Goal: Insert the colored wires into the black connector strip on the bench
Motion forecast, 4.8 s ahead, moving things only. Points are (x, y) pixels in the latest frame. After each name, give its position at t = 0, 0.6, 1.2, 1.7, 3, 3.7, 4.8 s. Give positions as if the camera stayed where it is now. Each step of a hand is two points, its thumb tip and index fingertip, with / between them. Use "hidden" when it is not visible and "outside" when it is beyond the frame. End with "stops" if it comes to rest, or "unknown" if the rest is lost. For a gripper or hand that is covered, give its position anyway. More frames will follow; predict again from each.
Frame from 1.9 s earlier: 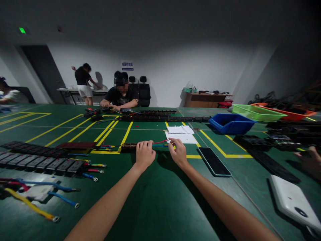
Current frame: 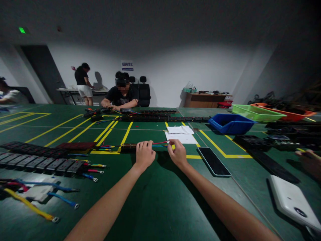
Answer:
right hand: (170, 145)/(168, 142) (170, 144)/(169, 145) (172, 143)/(170, 146) (168, 144)/(166, 136) (169, 147)/(164, 140) (171, 141)/(170, 149) (168, 145)/(167, 147)

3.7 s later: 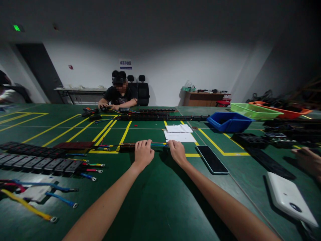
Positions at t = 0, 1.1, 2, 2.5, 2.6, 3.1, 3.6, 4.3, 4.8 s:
right hand: (170, 140)/(169, 148) (166, 144)/(166, 146) (167, 144)/(168, 139) (168, 144)/(167, 139) (166, 144)/(166, 141) (166, 144)/(167, 140) (165, 146)/(165, 141) (165, 149)/(160, 136) (163, 146)/(163, 138)

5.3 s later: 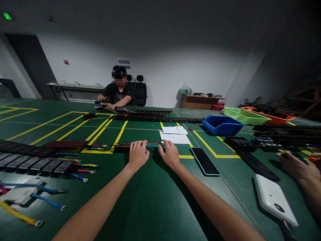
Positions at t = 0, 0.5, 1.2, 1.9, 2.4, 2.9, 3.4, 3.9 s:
right hand: (161, 146)/(162, 140) (166, 145)/(163, 143) (161, 147)/(160, 142) (164, 149)/(162, 140) (165, 148)/(161, 142) (164, 146)/(165, 145) (162, 144)/(164, 149) (164, 141)/(167, 149)

